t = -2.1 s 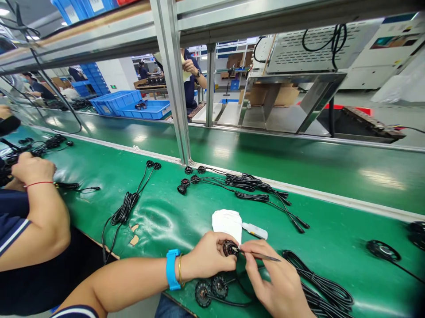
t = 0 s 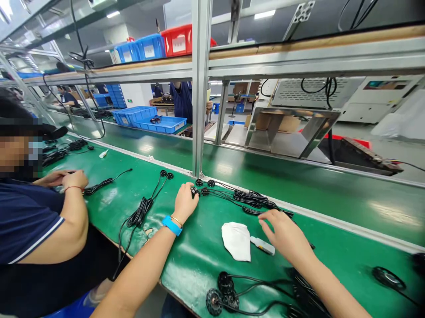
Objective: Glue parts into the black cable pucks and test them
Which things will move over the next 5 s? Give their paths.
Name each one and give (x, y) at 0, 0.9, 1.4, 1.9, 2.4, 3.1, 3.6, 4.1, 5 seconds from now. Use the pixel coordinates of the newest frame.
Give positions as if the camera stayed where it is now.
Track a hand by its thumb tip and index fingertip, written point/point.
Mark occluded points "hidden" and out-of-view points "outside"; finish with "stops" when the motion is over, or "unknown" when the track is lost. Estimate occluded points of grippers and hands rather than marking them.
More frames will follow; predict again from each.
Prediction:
black puck with cable: (205, 192) (208, 198) (206, 195) (233, 223) (237, 229) (239, 237) stops
left hand: (195, 195)/(194, 188) (205, 195)/(203, 191) (210, 199)/(213, 191) (238, 236)/(239, 218) (241, 242)/(243, 223) (241, 236)/(250, 233) (241, 235)/(249, 240) (244, 242)/(251, 233) (246, 246)/(245, 236)
right hand: (262, 221)/(260, 221) (270, 220)/(258, 221) (297, 226)/(271, 212) (305, 294)/(290, 274) (253, 251)/(249, 245) (262, 253)/(255, 250) (267, 261)/(252, 244) (261, 264)/(248, 247) (248, 258)/(241, 247)

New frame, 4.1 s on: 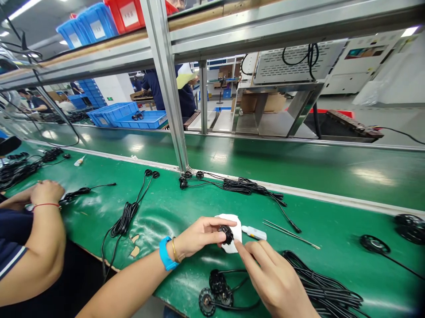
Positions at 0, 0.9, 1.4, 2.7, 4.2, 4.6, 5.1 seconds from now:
small white glue bottle: (255, 233) (255, 233) (255, 233) (255, 233) (258, 231) (265, 227) (267, 230)
black puck with cable: (226, 235) (225, 235) (228, 235) (229, 233) (228, 248) (226, 240) (223, 234)
left hand: (231, 238)/(239, 225) (235, 240)/(235, 229) (230, 240)/(238, 225) (234, 237)/(236, 223) (240, 262)/(235, 243) (238, 250)/(231, 234) (234, 241)/(224, 230)
right hand: (249, 259)/(235, 243) (238, 252)/(229, 242) (237, 248)/(236, 249) (243, 247)/(243, 244) (254, 232)/(255, 228) (258, 228)/(260, 223) (260, 232)/(261, 225)

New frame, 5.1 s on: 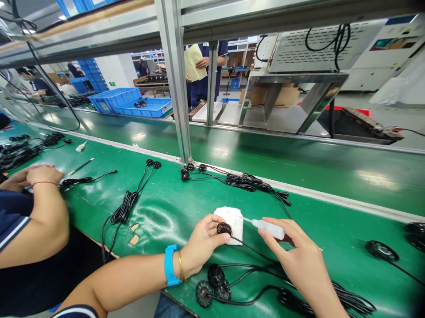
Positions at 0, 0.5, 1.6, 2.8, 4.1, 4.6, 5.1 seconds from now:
metal tweezers: (306, 244) (306, 244) (306, 244) (306, 244) (306, 244) (296, 227) (258, 256)
small white glue bottle: (270, 229) (287, 230) (291, 231) (256, 229) stops
left hand: (235, 237)/(225, 225) (234, 234)/(224, 223) (235, 234)/(225, 223) (239, 241)/(233, 228) (238, 244)/(235, 226) (233, 247)/(235, 234) (234, 251)/(236, 236)
right hand: (262, 230)/(263, 223) (277, 230)/(275, 228) (279, 230)/(280, 227) (246, 246)/(243, 246) (250, 243)/(247, 250) (283, 228)/(286, 227) (252, 250)/(248, 249)

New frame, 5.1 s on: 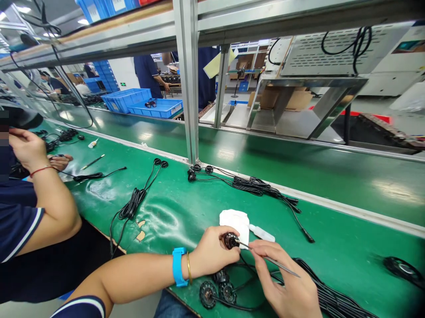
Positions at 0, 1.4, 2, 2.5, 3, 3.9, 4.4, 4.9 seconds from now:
metal tweezers: (269, 260) (297, 236) (314, 247) stops
black puck with cable: (230, 240) (231, 242) (237, 239) (238, 241) (238, 245) (238, 245) (236, 246) (222, 246)
black puck with cable: (192, 176) (192, 176) (192, 176) (192, 176) (192, 176) (192, 176) (192, 176) (195, 184)
left hand: (239, 254)/(242, 240) (240, 257)/(241, 241) (241, 251)/(244, 235) (243, 251)/(248, 244) (242, 252)/(249, 249) (244, 252)/(252, 246) (242, 256)/(249, 250) (195, 186)/(201, 176)
right hand: (259, 255)/(255, 253) (295, 233)/(296, 227) (252, 254)/(253, 258) (248, 256)/(249, 262) (249, 259)/(248, 264) (249, 258)/(249, 264) (248, 260)/(247, 264) (251, 254)/(251, 251)

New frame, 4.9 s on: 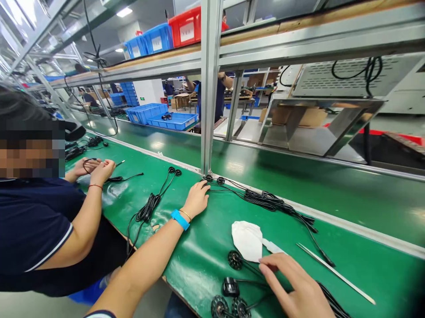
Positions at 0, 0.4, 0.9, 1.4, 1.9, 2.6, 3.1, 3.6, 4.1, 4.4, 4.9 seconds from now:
black puck with cable: (207, 193) (208, 200) (214, 197) (243, 228) (246, 235) (249, 245) (245, 252) (243, 254) (250, 249) (254, 255) (256, 252)
left hand: (207, 195)/(213, 186) (210, 203)/(212, 199) (223, 199)/(224, 193) (241, 228)/(247, 220) (243, 232)/(251, 226) (246, 238)/(256, 238) (248, 234)/(256, 253) (248, 235)/(247, 263) (248, 236)/(255, 246) (253, 248)/(258, 247) (252, 243)/(257, 243)
right hand: (264, 268)/(264, 266) (273, 205)/(271, 201) (314, 220)/(309, 210) unknown

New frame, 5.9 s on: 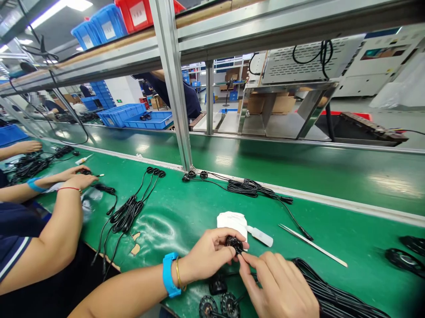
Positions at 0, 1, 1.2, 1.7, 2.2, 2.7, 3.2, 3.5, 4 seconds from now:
left hand: (238, 255)/(248, 243) (239, 261)/(247, 237) (235, 257)/(246, 233) (240, 256)/(247, 236) (239, 253)/(244, 231) stops
right hand: (244, 258)/(248, 265) (247, 257)/(251, 263) (249, 257)/(252, 263) (246, 257)/(246, 255) (248, 256)/(249, 254) (246, 257)/(244, 263) (248, 252)/(247, 258) (247, 255)/(242, 256) (249, 255)/(245, 252)

